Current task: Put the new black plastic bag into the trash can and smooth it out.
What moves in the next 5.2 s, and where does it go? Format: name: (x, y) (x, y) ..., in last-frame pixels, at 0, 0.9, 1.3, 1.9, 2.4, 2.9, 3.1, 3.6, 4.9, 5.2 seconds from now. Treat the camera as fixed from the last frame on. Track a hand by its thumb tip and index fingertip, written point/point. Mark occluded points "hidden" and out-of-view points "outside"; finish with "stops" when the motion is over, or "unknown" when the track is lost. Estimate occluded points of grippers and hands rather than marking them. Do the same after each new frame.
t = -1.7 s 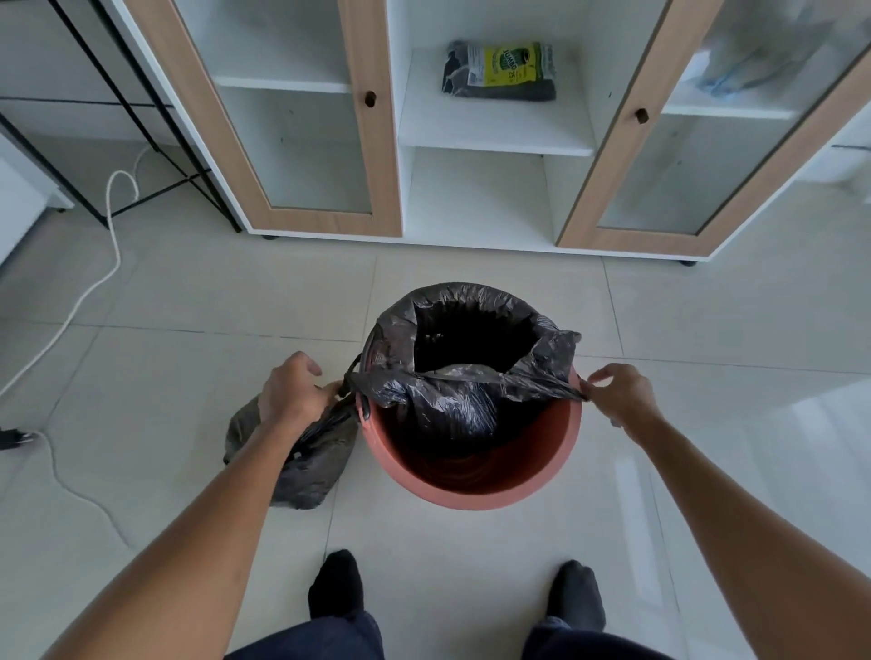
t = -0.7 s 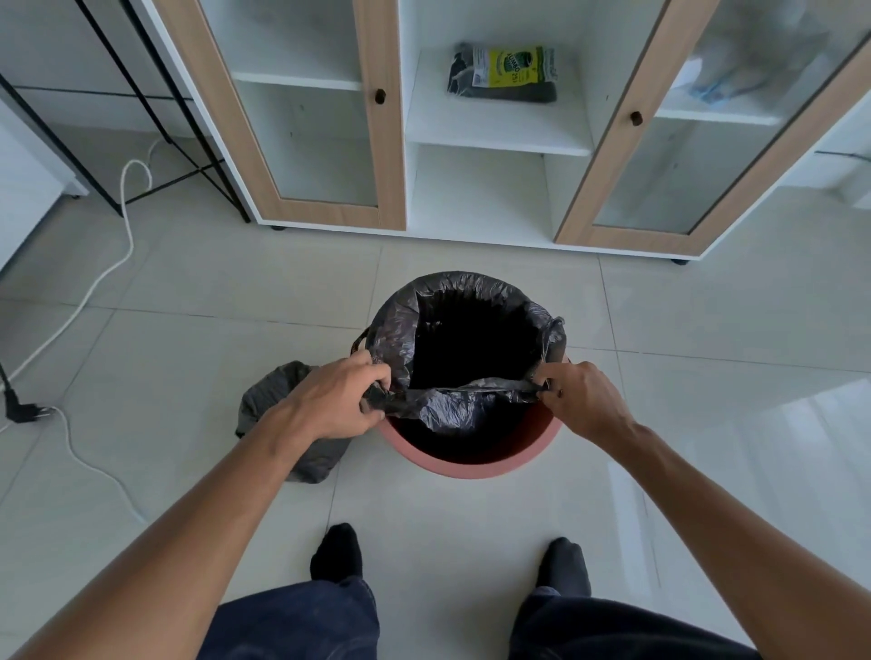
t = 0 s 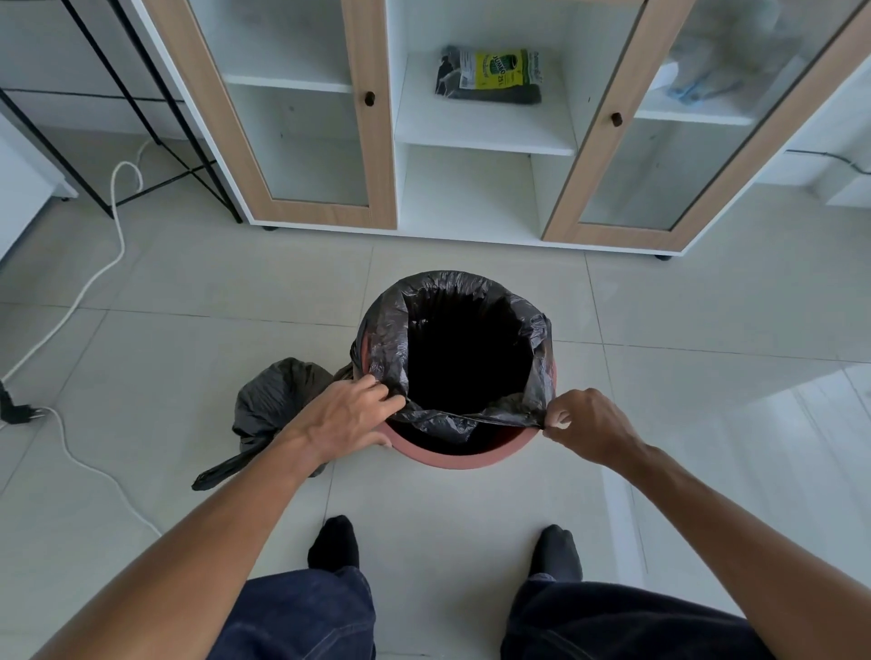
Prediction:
open black plastic bin liner: (456, 355) (468, 342) (466, 344) (471, 343) stops
left hand: (383, 453)/(385, 410) (385, 429)/(412, 424) (383, 434)/(392, 447) (377, 443)/(430, 415) (372, 435)/(390, 430) (389, 398)/(406, 396) (391, 382)/(391, 387) (405, 379)/(378, 369) (385, 376)/(381, 382) (377, 335)/(373, 336)
right hand: (550, 434)/(550, 435) (548, 421)/(547, 421) (551, 417)/(550, 423) (541, 418)/(542, 427) (554, 419)/(556, 427) (561, 354)/(562, 357) (558, 347)/(565, 348) (558, 353)/(564, 348) (579, 376)/(567, 374) (577, 343)/(577, 349)

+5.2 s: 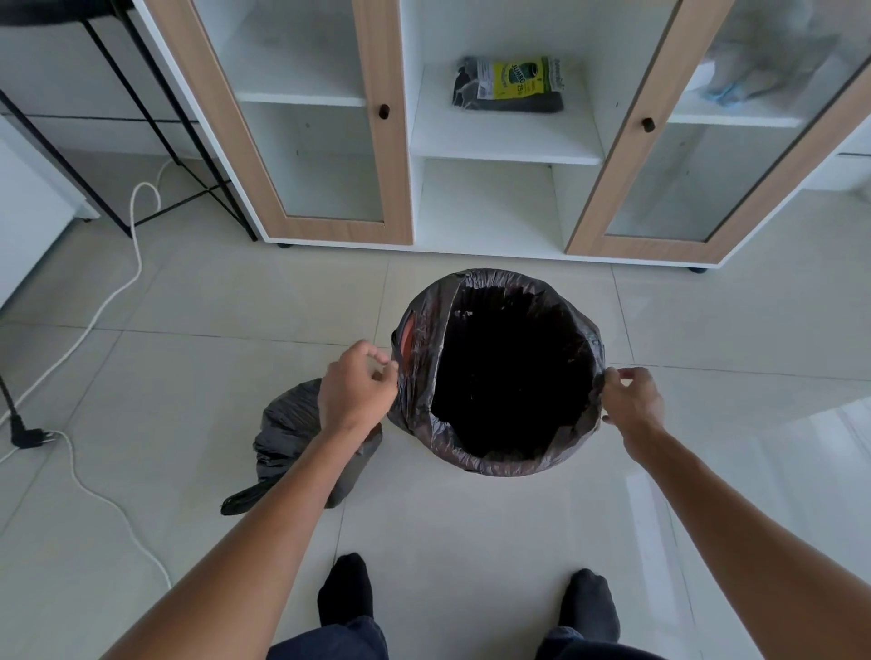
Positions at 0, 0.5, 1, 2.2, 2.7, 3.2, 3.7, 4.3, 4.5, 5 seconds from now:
open black plastic bin liner: (498, 372) (500, 371) (497, 375) (478, 383) (478, 382) (480, 382) (481, 383) (482, 383) (484, 386) (486, 389)
left hand: (391, 363)/(387, 364) (406, 334)/(405, 361) (384, 324)/(382, 338) (374, 366)/(375, 375) (382, 404)/(391, 402) (363, 397)/(378, 400) (368, 385)/(376, 391) (444, 417)/(430, 388) (436, 434)/(412, 393) (456, 462)/(439, 420)
right hand: (613, 371)/(612, 377) (598, 375)/(601, 377) (598, 384)/(601, 393) (586, 381)/(585, 380) (583, 364)/(573, 373) (585, 370)/(580, 383) (588, 358)/(585, 372) (524, 421)/(531, 377) (532, 429)/(544, 391) (525, 407)/(505, 368)

